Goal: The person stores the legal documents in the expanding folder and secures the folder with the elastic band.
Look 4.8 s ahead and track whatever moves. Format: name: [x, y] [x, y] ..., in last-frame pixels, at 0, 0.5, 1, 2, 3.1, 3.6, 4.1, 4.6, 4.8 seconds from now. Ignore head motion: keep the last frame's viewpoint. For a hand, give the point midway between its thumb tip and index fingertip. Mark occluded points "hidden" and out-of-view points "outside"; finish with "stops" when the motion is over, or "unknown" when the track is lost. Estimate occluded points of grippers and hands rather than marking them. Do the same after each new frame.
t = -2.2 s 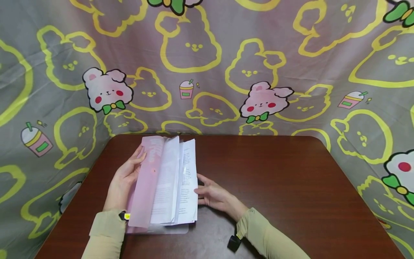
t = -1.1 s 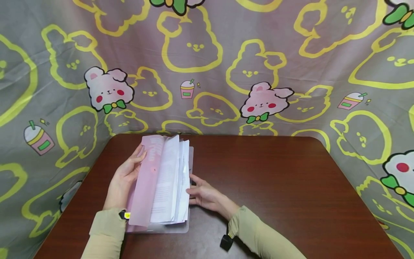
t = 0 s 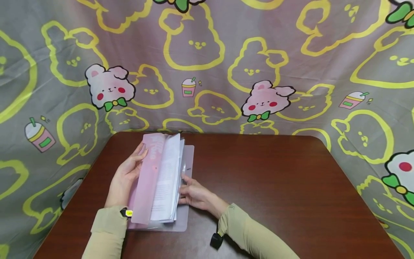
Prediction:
stack of white printed documents: [168, 179] [168, 179] [169, 182] [180, 183] [180, 183] [180, 183] hidden hidden hidden
left hand: [144, 147] [145, 146] [150, 144] [147, 146] [150, 176] [151, 177] stops
right hand: [176, 182] [175, 184] [191, 184] [213, 179] [197, 187] [185, 184] [176, 185] [174, 188] [181, 187]

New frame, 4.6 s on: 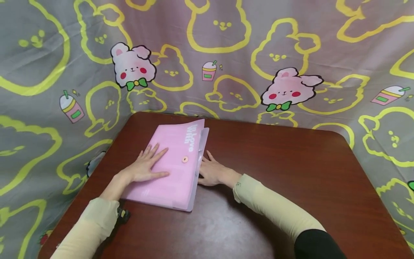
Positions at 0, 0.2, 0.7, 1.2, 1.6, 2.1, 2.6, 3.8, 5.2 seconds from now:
right hand: [188, 172] [195, 171] [214, 171] [221, 177] [223, 171] [212, 159] [218, 162] [217, 175] [208, 156]

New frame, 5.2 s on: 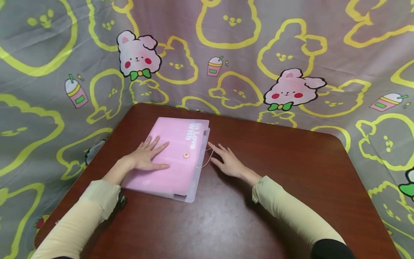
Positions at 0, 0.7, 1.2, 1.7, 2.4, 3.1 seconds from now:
right hand: [209, 151] [200, 150] [192, 155] [185, 158] [181, 158] [180, 155]

